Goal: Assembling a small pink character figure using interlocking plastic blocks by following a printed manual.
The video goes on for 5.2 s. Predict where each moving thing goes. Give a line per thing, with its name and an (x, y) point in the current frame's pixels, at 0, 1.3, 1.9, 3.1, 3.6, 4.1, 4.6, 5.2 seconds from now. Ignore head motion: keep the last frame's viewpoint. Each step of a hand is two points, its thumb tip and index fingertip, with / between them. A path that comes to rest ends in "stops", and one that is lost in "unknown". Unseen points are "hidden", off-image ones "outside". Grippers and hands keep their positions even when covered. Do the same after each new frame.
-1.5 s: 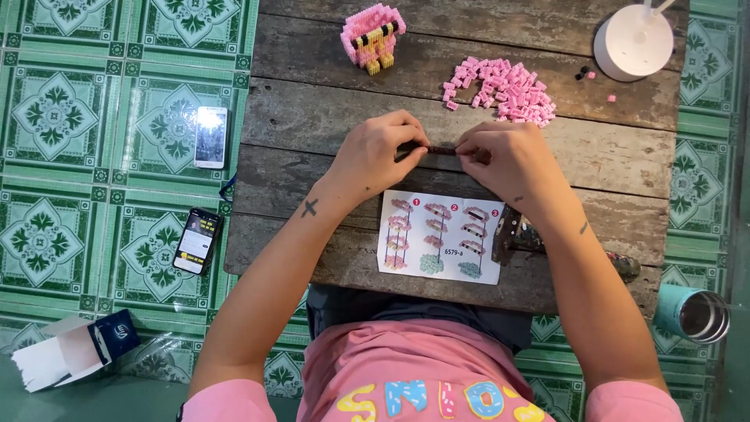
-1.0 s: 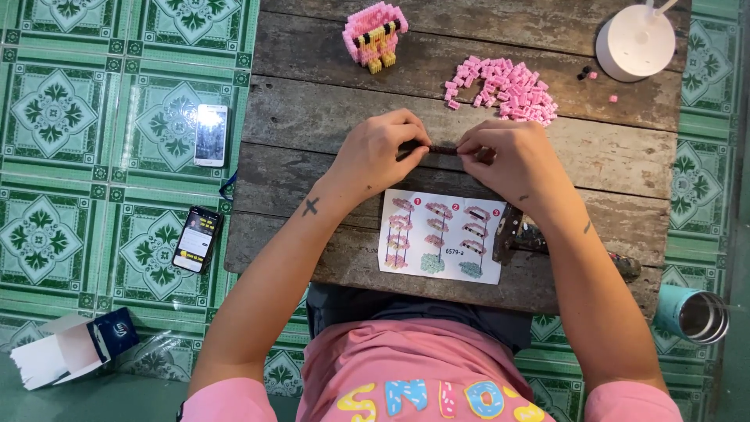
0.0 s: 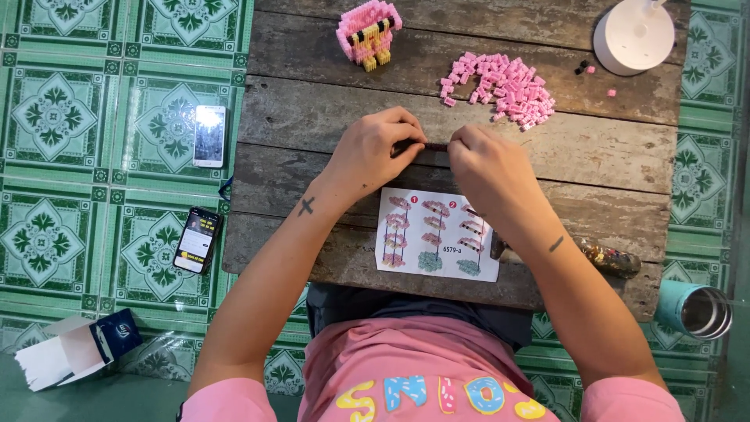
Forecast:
dark brown block strip: (436, 147) (435, 144) hidden hidden (402, 105) stops
small pink block assembly: hidden hidden hidden (463, 120) (465, 123) (465, 123) (453, 121) (445, 229)
left hand: (420, 143)/(423, 141) (420, 144)/(422, 142) (425, 91)/(430, 84) (459, 120)/(473, 109) (457, 125)/(465, 111) (457, 124)/(466, 111) (452, 127)/(458, 109) (442, 232)/(440, 226)
right hand: (461, 156)/(461, 154) (458, 154)/(457, 154) (460, 111)/(458, 99) (480, 129)/(476, 110) (474, 130)/(472, 114) (472, 131)/(471, 115) (473, 131)/(473, 113) (453, 90)/(451, 85)

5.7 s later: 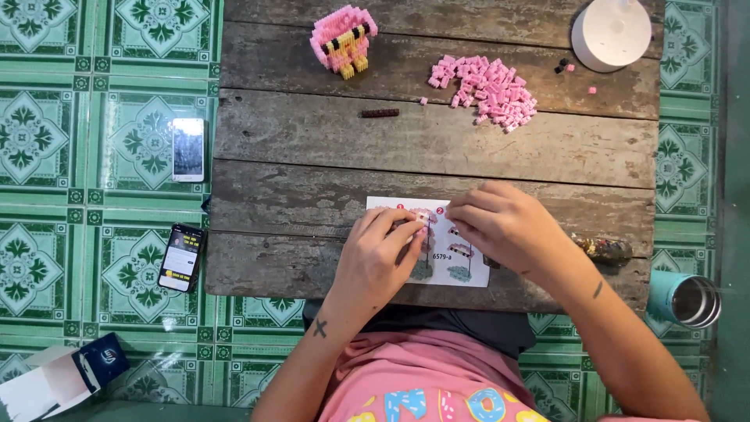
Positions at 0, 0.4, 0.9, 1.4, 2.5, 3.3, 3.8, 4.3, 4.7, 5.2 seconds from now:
right hand: (452, 218)/(452, 218) (439, 228)/(441, 233) (438, 231)/(439, 235) (456, 180)/(452, 183) (455, 228)/(454, 227) (445, 233)/(442, 236) stops

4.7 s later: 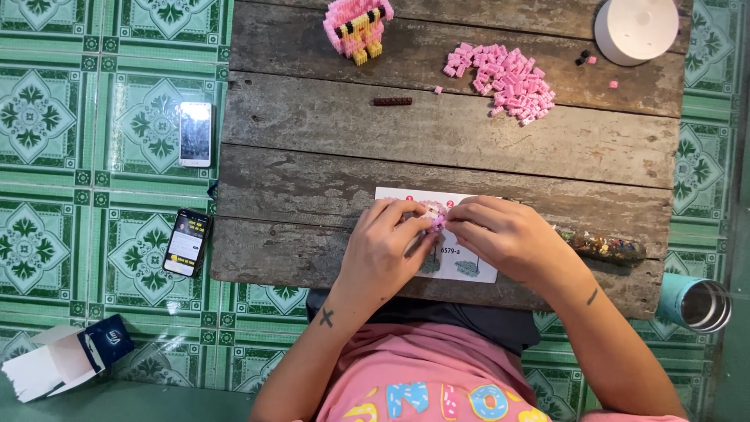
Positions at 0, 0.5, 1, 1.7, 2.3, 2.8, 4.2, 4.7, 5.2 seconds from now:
small pink block assembly: (437, 223) (437, 223) (435, 223) (435, 228) (435, 230) (446, 230) (456, 236) (459, 231) (459, 229)
small pink block: hidden hidden hidden (490, 112) (465, 217) (490, 223) (481, 236) (467, 226) hidden
left hand: (433, 233)/(430, 225) (434, 233)/(430, 225) (435, 231)/(427, 228) (438, 236)/(431, 226) (438, 245)/(437, 219) (448, 242)/(449, 224) (451, 244)/(458, 231) stops
right hand: (452, 229)/(457, 229) (451, 229)/(455, 228) (453, 224)/(455, 224) (497, 119)/(493, 104) (471, 223)/(476, 221) (495, 224)/(499, 222) (493, 241)/(485, 241) (476, 230)/(470, 230) (472, 229)/(468, 228)

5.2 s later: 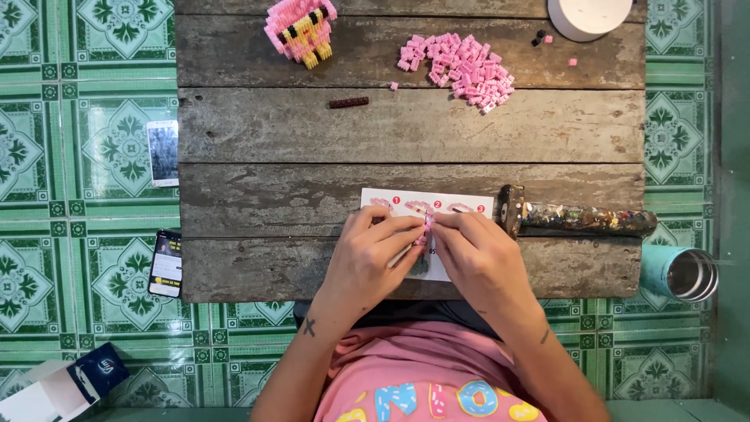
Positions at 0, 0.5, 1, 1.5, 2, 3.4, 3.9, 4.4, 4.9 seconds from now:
tiny square pink block: (394, 86) (394, 86) (394, 86) (394, 86) (394, 86) hidden (460, 227) (445, 221) hidden
small pink block: hidden (457, 94) (452, 160) (447, 231) (440, 223) hidden hidden hidden hidden
right hand: (439, 225)/(435, 225) (459, 96)/(466, 91) (461, 215)/(465, 219) (454, 234)/(448, 237) (447, 223)/(447, 227) (441, 200)/(443, 195) (470, 230)/(465, 234) (452, 223)/(449, 230) (451, 224)/(449, 230)

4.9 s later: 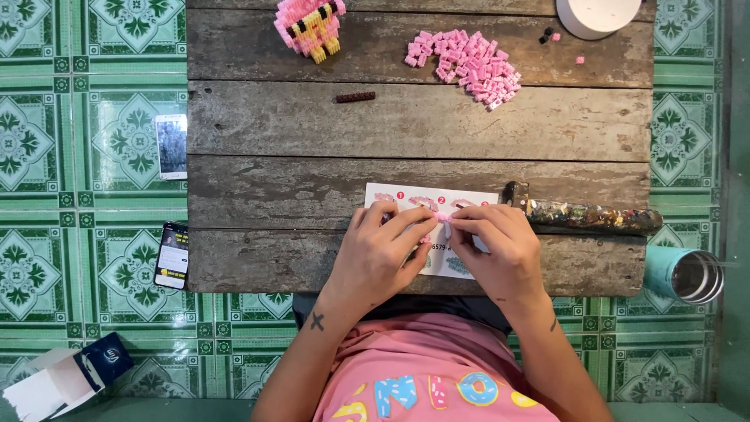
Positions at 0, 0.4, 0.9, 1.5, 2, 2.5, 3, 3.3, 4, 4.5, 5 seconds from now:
small pink block: hidden hidden hidden (494, 104) (476, 164) (459, 223) (452, 217) hidden hidden hidden hidden
right hand: (455, 220)/(453, 226) (455, 220)/(454, 225) (455, 219)/(453, 224) (486, 113)/(496, 106) (481, 149)/(479, 140) (468, 227)/(465, 227) (457, 218)/(456, 218) stops

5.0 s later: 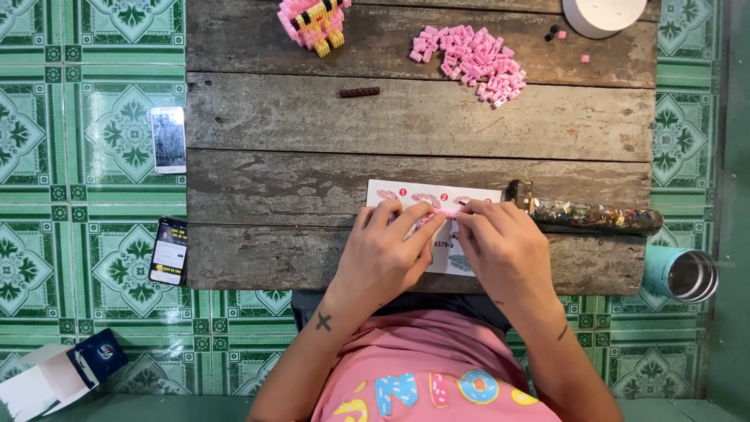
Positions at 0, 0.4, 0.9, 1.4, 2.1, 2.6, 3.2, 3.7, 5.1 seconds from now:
small pink block: hidden hidden (478, 89) (489, 199) (462, 236) (466, 231) (465, 219) (465, 220) hidden
left hand: (429, 236)/(440, 217) (430, 238)/(446, 217) (427, 242)/(455, 221) (434, 241)/(452, 221) (430, 239)/(441, 193) (429, 235)/(438, 215) (429, 235)/(440, 215) (428, 233)/(439, 215) (423, 225)/(435, 208)
right hand: (465, 216)/(462, 218) (466, 205)/(466, 205) (484, 93)/(497, 92) (494, 200)/(493, 189) (470, 236)/(464, 225) (474, 234)/(471, 235) (471, 223)/(468, 225) (471, 222)/(467, 228) (500, 101)/(503, 92)

